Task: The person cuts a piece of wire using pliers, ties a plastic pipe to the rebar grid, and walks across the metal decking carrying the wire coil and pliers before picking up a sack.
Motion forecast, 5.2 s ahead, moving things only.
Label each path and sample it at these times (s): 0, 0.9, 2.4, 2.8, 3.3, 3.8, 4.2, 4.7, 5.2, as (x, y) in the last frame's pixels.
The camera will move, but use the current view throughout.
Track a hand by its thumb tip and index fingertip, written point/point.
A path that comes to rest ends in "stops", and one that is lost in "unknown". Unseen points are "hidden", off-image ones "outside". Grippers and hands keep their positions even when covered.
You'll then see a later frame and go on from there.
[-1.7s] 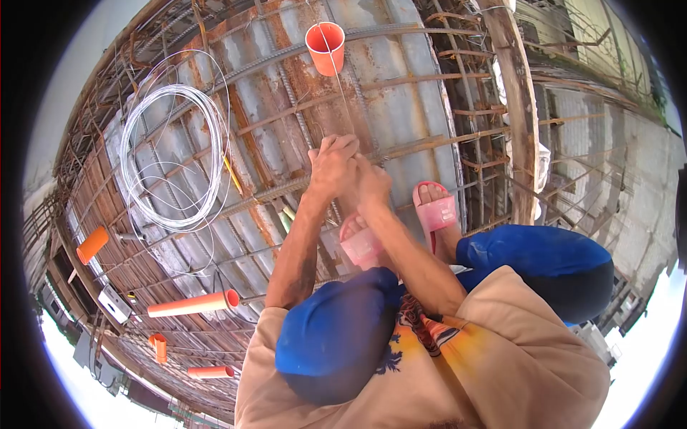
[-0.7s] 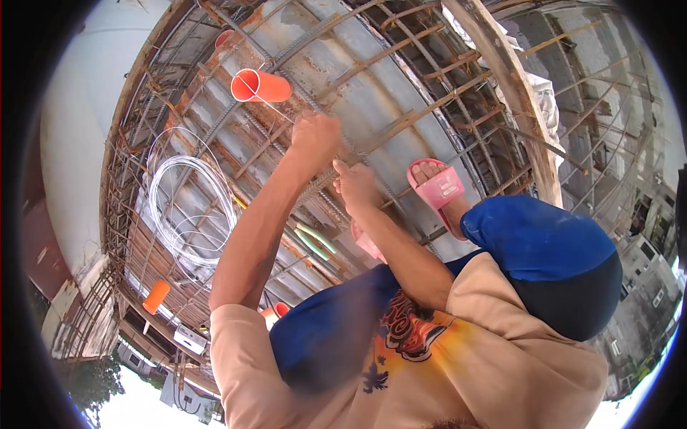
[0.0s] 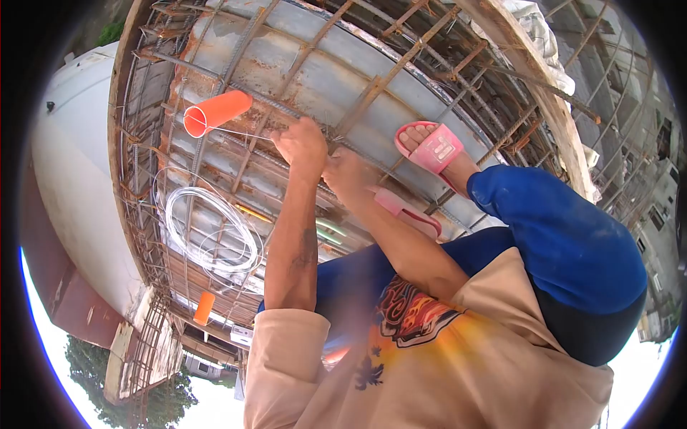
piece of thin tie wire: (236, 132) (240, 133) (260, 134) (257, 132) (253, 131) (252, 131) (251, 132) stops
left hand: (308, 134)/(306, 133) (312, 131)/(297, 121) (319, 162)/(315, 168) (300, 166)/(295, 169) (296, 154)/(296, 155) (299, 157)/(307, 161) (302, 146)/(307, 146) (299, 138)/(301, 143) (300, 131)/(307, 133)
right hand: (318, 153)/(333, 168) (319, 152)/(330, 163) (317, 157)/(328, 167) (315, 155)/(321, 164) (311, 153)/(322, 164) (310, 152)/(324, 164) (307, 149)/(322, 163) (309, 157)/(326, 155) (309, 159)/(323, 156)

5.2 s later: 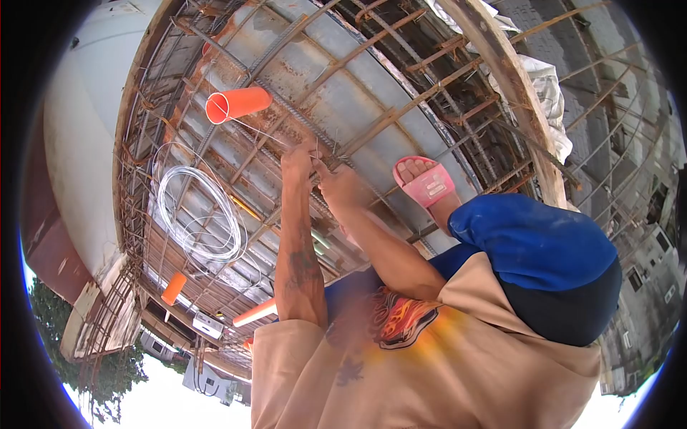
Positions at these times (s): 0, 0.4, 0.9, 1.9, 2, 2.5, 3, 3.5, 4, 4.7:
piece of thin tie wire: (261, 132) (259, 132) (259, 130) (265, 128) (269, 128) (274, 122) (271, 124) (273, 121) (271, 125) (277, 135)
left hand: (310, 142)/(316, 145) (305, 137)/(316, 143) (322, 145)/(321, 151) (293, 159)/(294, 159) (292, 153)/(291, 155) (284, 176)/(288, 174) (292, 179)/(290, 175) (293, 179)/(291, 175) (294, 178)/(291, 175) (282, 182)/(278, 178)
right hand: (314, 170)/(326, 170) (315, 160)/(327, 177) (313, 165)/(324, 180) (308, 160)/(309, 156) (304, 162)/(308, 157) (302, 154)/(306, 147) (308, 160)/(299, 154) (308, 159)/(320, 150) (297, 160)/(307, 153) (239, 136)/(231, 88)

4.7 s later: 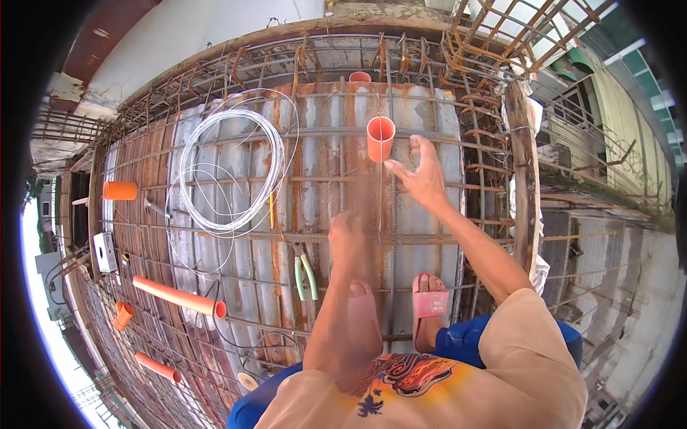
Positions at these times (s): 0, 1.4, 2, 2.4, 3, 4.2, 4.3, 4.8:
coil of silver wire: (231, 172) (231, 172) (231, 172) (223, 169) (231, 170) (228, 164) (215, 162) (217, 107)
left hand: (356, 219)/(352, 214) (245, 278)/(239, 264) (227, 257)/(226, 253) (189, 203)/(187, 201) (234, 158)/(228, 151) (240, 178)/(234, 173) (217, 174)/(205, 167) (286, 277)/(276, 274)
right hand: (391, 164)/(416, 135) (445, 280)/(439, 186) (419, 245)/(408, 204) (256, 107)/(299, 92) (260, 136)/(271, 119) (226, 144)/(235, 154) (191, 132)/(195, 139) unknown

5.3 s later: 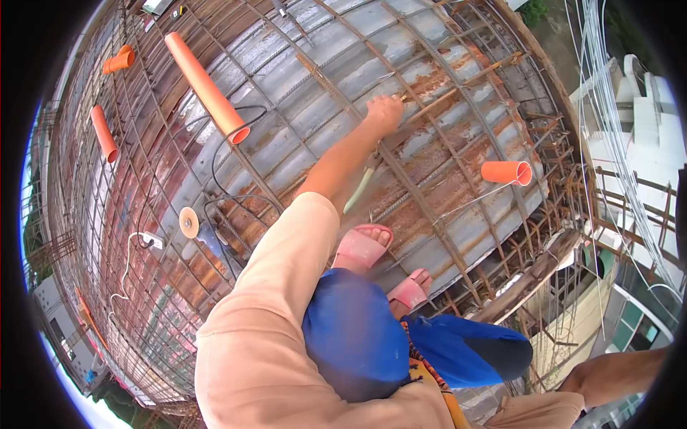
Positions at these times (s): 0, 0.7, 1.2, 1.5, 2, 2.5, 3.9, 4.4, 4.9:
coil of silver wire: (568, 119) (605, 222) (582, 248) (576, 250) (588, 224) hidden hidden (61, 332) (59, 293)
green-handled pliers: (361, 186) (361, 186) (361, 186) (361, 186) (365, 175) hidden outside outside outside
yellow pencil: (403, 153) (425, 217) (430, 221) (419, 206) (325, 198) hidden hidden hidden hidden

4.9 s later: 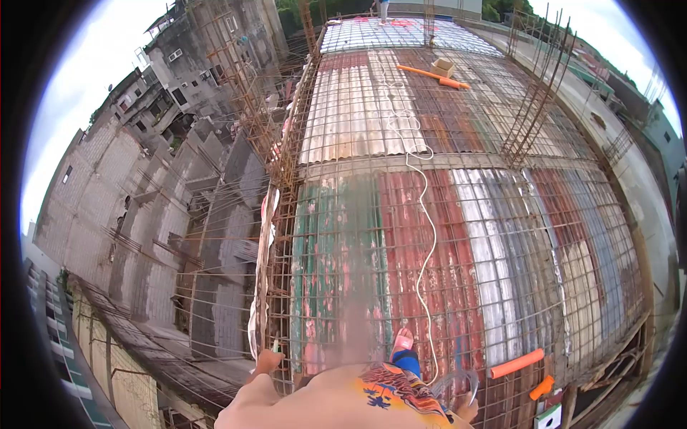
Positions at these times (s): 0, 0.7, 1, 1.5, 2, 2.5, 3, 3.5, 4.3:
coil of silver wire: (453, 395) (466, 264) (440, 216) (408, 129) (397, 84) (393, 70) (389, 52) (383, 38) (376, 26)
green-handled pliers: (276, 346) (309, 317) (296, 177) (303, 148) (316, 81) (324, 51) (329, 65) (331, 46) hidden
left hand: (284, 356)/(277, 360) (317, 325)/(311, 329) (301, 178)/(296, 183) (308, 147)/(301, 153) (318, 118)/(317, 121) (327, 50)/(324, 52) (333, 64)/(332, 65) (334, 45)/(332, 46) (338, 37)/(336, 39)
right hand: (470, 394)/(469, 400) (482, 253)/(489, 255) (453, 214)/(457, 221) (415, 126)/(417, 131) (402, 79)/(406, 83) (393, 68)/(396, 71) (391, 50)/(393, 52) (383, 36)/(385, 38) (376, 25)/(378, 26)

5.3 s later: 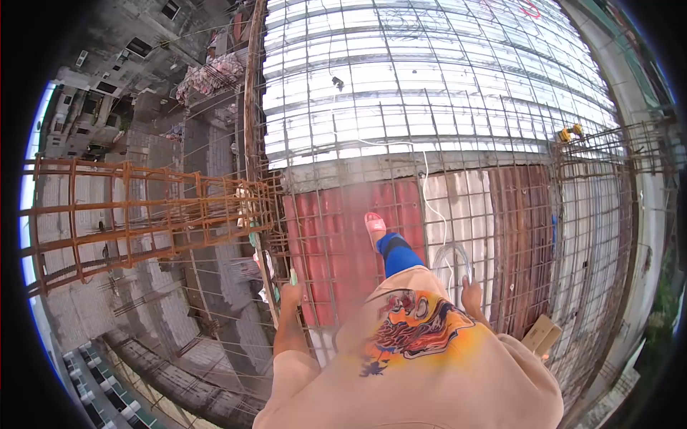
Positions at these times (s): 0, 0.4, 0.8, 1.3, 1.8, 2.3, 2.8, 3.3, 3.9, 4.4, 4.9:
coil of silver wire: (456, 270) (469, 135) (437, 97) (425, 38) outside outside outside outside outside outside outside
green-handled pliers: (293, 276) (293, 236) (289, 110) (299, 17) (301, 16) outside outside outside outside outside outside
left hand: (301, 283)/(297, 289) (298, 241)/(296, 252) (294, 117)/(294, 122) (302, 23)/(299, 28) (308, 18)/(305, 21) outside outside outside outside outside outside
right hand: (466, 276)/(469, 279) (481, 145)/(486, 152) (450, 105)/(452, 113) (431, 38)/(435, 48) outside outside outside outside outside outside outside

